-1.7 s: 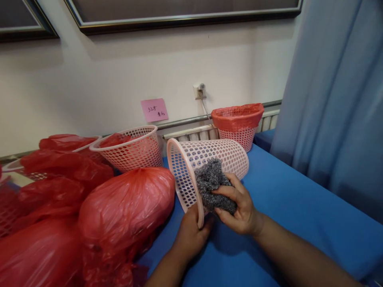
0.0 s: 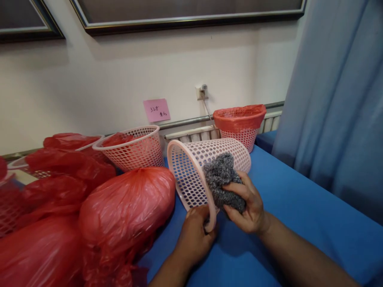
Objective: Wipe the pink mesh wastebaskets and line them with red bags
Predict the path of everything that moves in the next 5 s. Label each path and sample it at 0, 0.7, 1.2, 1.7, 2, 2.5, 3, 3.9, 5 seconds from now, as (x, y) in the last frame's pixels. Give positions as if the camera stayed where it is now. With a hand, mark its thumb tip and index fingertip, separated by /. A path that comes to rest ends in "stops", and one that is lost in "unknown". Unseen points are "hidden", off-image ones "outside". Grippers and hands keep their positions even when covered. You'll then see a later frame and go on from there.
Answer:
gray cleaning cloth: (223, 183) (230, 166) (233, 167) (218, 189) (214, 186) (226, 166) (236, 165) (233, 162) (212, 195)
left hand: (215, 225)/(220, 208) (212, 218)/(221, 206) (212, 214)/(214, 200) (219, 222)/(222, 207) (209, 211)/(211, 196) (217, 222)/(220, 209) (207, 214)/(210, 202) (213, 227)/(221, 205) (220, 217)/(218, 199)
right hand: (226, 207)/(222, 189) (233, 181)/(232, 166) (234, 174)/(235, 164) (225, 209)/(219, 194) (223, 201)/(218, 188) (230, 185)/(230, 169) (238, 174)/(238, 163) (235, 178)/(235, 163) (221, 215)/(214, 204)

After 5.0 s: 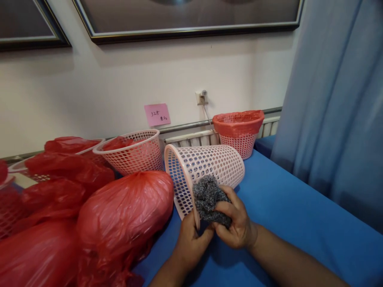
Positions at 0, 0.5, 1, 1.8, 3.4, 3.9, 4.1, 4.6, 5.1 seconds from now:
gray cleaning cloth: (211, 201) (243, 175) (215, 191) (221, 187) (222, 185) (242, 168) (231, 181) (230, 170) (249, 169)
left hand: (219, 223)/(217, 205) (218, 225)/(219, 206) (219, 210)/(219, 194) (224, 221)/(226, 201) (228, 223)/(226, 198) (226, 233)/(231, 212) unknown
right hand: (220, 222)/(212, 210) (243, 169)/(246, 162) (223, 207)/(216, 195) (227, 210)/(220, 196) (230, 199)/(225, 188) (244, 171)/(244, 162) (235, 197)/(229, 182) (236, 184)/(232, 171) (248, 166)/(250, 159)

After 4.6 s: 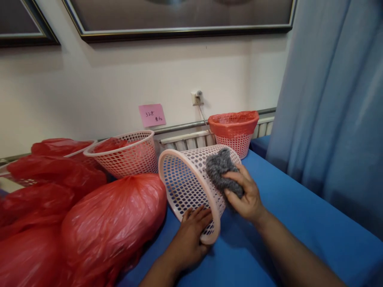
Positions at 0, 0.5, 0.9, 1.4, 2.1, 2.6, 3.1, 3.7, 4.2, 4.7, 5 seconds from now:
pink mesh wastebasket: (199, 183) (198, 183) (195, 182) (198, 181) (198, 177) (203, 175) (205, 175) (207, 169) (197, 161) (196, 157) (195, 157)
gray cleaning cloth: (223, 172) (244, 170) (220, 183) (241, 170) (230, 169) (217, 182) (252, 170) (252, 175) (244, 175) (223, 196) (230, 174)
left hand: (212, 241)/(218, 211) (219, 234)/(220, 209) (213, 236)/(223, 214) (213, 229)/(216, 209) (212, 223)/(214, 203) (211, 223)/(219, 209) (188, 211)/(186, 204) (175, 160)/(172, 141) (221, 171)/(218, 154) (218, 162)/(217, 151) (220, 168)/(217, 152)
right hand: (230, 186)/(226, 173) (243, 167)/(244, 160) (225, 200)/(221, 185) (239, 168)/(239, 160) (233, 178)/(232, 166) (223, 201)/(217, 184) (254, 160)/(255, 155) (253, 164)/(253, 162) (247, 166)/(247, 162) (222, 184)/(225, 179) (230, 173)/(235, 165)

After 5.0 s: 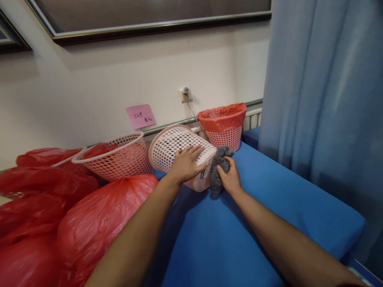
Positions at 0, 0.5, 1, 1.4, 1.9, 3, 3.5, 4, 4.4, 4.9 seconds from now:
gray cleaning cloth: (220, 169) (223, 175) (209, 205) (213, 171) (223, 185) (210, 184) (214, 196) (217, 182) (217, 182) (222, 172)
left hand: (208, 164)/(205, 149) (207, 164)/(204, 149) (208, 163)/(205, 149) (202, 155)/(205, 149) (206, 160)/(204, 149) (207, 163)/(204, 149) (206, 163)/(203, 149) (205, 163)/(203, 149) (204, 159)/(203, 149) (203, 158)/(203, 149)
right hand: (219, 167)/(224, 159) (220, 171)/(223, 165) (206, 190)/(208, 184) (214, 173)/(215, 162) (222, 185)/(220, 180) (213, 192)/(210, 186) (212, 186)/(213, 180) (216, 177)/(217, 168) (218, 176)/(218, 169) (216, 170)/(218, 159)

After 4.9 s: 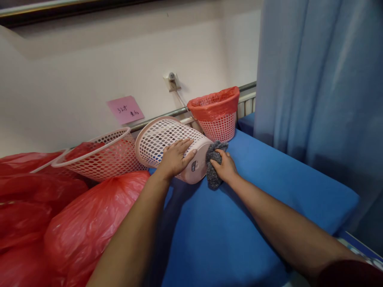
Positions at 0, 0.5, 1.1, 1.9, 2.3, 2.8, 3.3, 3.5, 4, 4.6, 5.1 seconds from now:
gray cleaning cloth: (215, 163) (196, 167) (208, 183) (210, 178) (212, 175) (215, 168) (209, 159) (199, 170) (214, 171) (213, 169) (212, 157)
right hand: (210, 161)/(211, 150) (200, 171)/(198, 157) (204, 180)/(204, 171) (208, 171)/(210, 163) (210, 170)/(211, 162) (211, 164)/(212, 154) (207, 160)/(208, 147) (199, 179)/(194, 166) (212, 165)/(212, 159) (211, 164)/(212, 156) (210, 161)/(211, 149)

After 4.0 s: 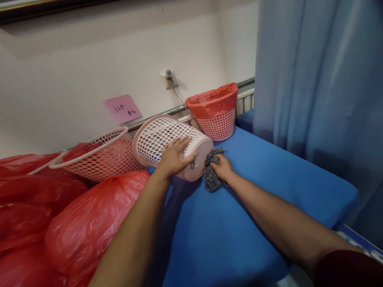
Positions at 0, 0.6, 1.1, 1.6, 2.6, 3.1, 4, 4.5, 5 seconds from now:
gray cleaning cloth: (214, 169) (213, 167) (212, 155) (205, 156) (213, 165) (213, 167) (204, 186) (210, 152) (213, 150)
left hand: (196, 155)/(192, 139) (195, 155)/(192, 139) (195, 155)/(192, 139) (192, 150)/(191, 139) (195, 154)/(192, 139) (195, 155)/(192, 139) (191, 148)/(192, 138) (194, 154)/(191, 140) (194, 155)/(191, 140)
right hand: (211, 163)/(212, 157) (210, 162)/(211, 154) (210, 159)/(210, 147) (206, 158)/(203, 145) (212, 159)/(212, 153) (210, 162)/(209, 155) (201, 185)/(196, 179) (210, 152)/(210, 144) (211, 153)/(211, 143)

